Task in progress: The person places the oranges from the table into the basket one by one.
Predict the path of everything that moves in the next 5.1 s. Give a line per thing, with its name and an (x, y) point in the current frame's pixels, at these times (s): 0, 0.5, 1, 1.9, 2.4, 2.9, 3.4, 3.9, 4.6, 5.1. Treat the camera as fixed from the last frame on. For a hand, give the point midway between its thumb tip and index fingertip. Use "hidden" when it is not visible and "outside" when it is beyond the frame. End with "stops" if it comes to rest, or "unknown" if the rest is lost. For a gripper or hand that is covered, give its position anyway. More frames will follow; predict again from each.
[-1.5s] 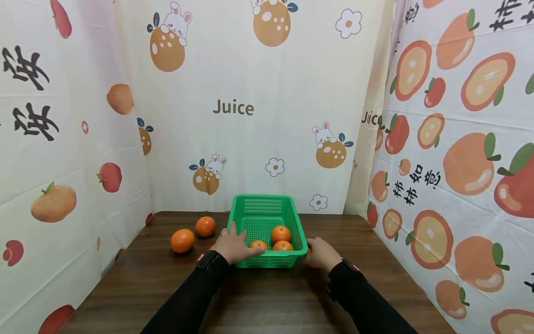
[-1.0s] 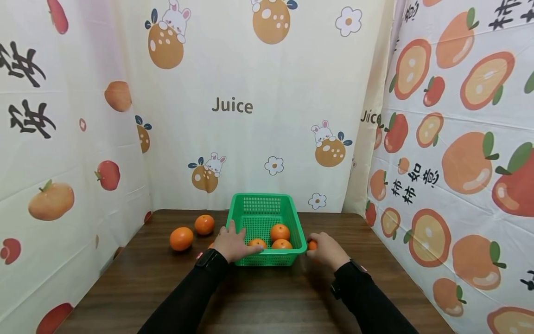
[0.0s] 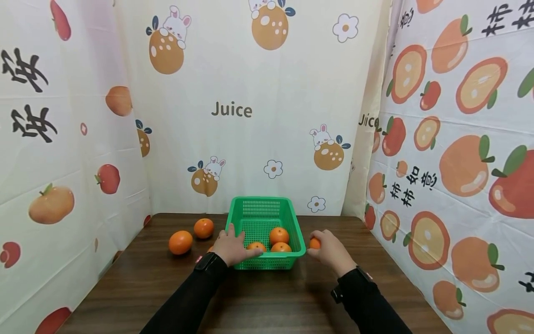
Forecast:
orange: (317, 245) (316, 244) (315, 241) (310, 239) (305, 237) (298, 235) (294, 234) (290, 233) (284, 235) (279, 233)
right hand: (310, 248) (309, 248) (308, 243) (302, 241) (297, 238) (290, 237) (286, 237) (282, 236) (277, 237) (272, 234)

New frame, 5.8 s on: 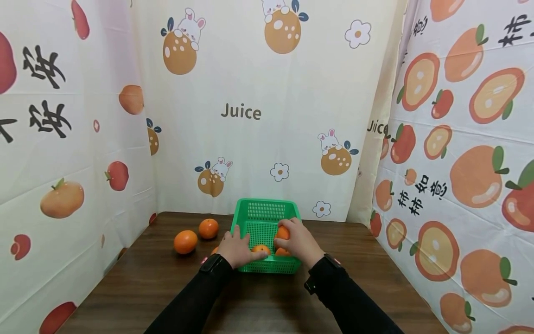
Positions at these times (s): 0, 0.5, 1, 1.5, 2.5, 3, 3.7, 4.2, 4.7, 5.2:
orange: (285, 234) (283, 233) (281, 233) (279, 228) (275, 224) (273, 222) (266, 224) (263, 225) (263, 227) (263, 231)
right hand: (275, 235) (274, 235) (272, 235) (271, 231) (271, 224) (270, 223) (262, 224) (259, 227) (260, 229) (259, 233)

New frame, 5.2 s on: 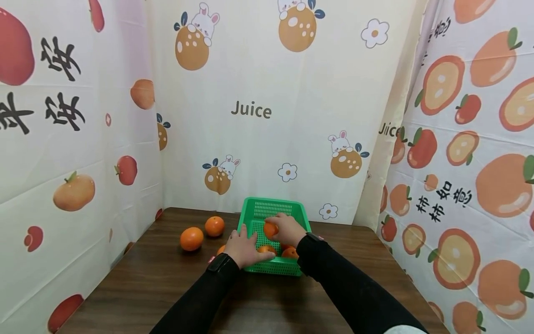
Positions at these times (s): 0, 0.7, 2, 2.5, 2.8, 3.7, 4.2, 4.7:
orange: (271, 230) (270, 234) (269, 238) (269, 241) (270, 241) (275, 239) stops
right hand: (267, 232) (266, 237) (266, 241) (265, 244) (267, 245) (292, 235) (299, 244) unknown

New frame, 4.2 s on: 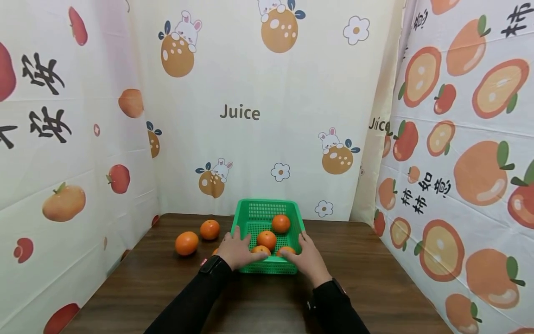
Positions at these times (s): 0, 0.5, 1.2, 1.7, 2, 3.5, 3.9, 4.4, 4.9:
left hand: (257, 246) (256, 244) (258, 243) (231, 243) (208, 260) (225, 258) (233, 259) (229, 252) (225, 252)

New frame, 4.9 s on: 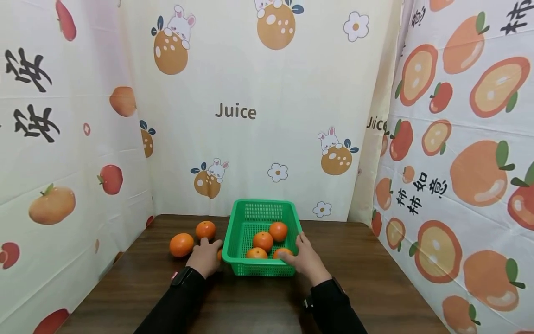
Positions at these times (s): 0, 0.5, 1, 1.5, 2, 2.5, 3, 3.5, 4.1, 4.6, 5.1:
orange: (216, 255) (214, 255) (212, 244) (210, 241) (213, 237) (215, 234) (220, 230) (224, 226) (230, 224) (236, 224) (239, 224)
left hand: (220, 255) (219, 259) (219, 247) (217, 243) (218, 238) (220, 237) (226, 232) (230, 229) (236, 228) (242, 228) (246, 228)

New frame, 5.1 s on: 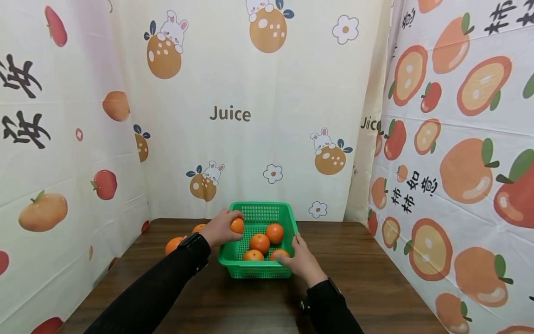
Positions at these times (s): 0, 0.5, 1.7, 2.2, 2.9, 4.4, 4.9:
orange: (235, 226) (237, 226) (241, 229) (242, 232) (242, 234) (244, 242) (245, 244)
left hand: (243, 231) (244, 229) (245, 235) (246, 238) (246, 240) (245, 247) (247, 250)

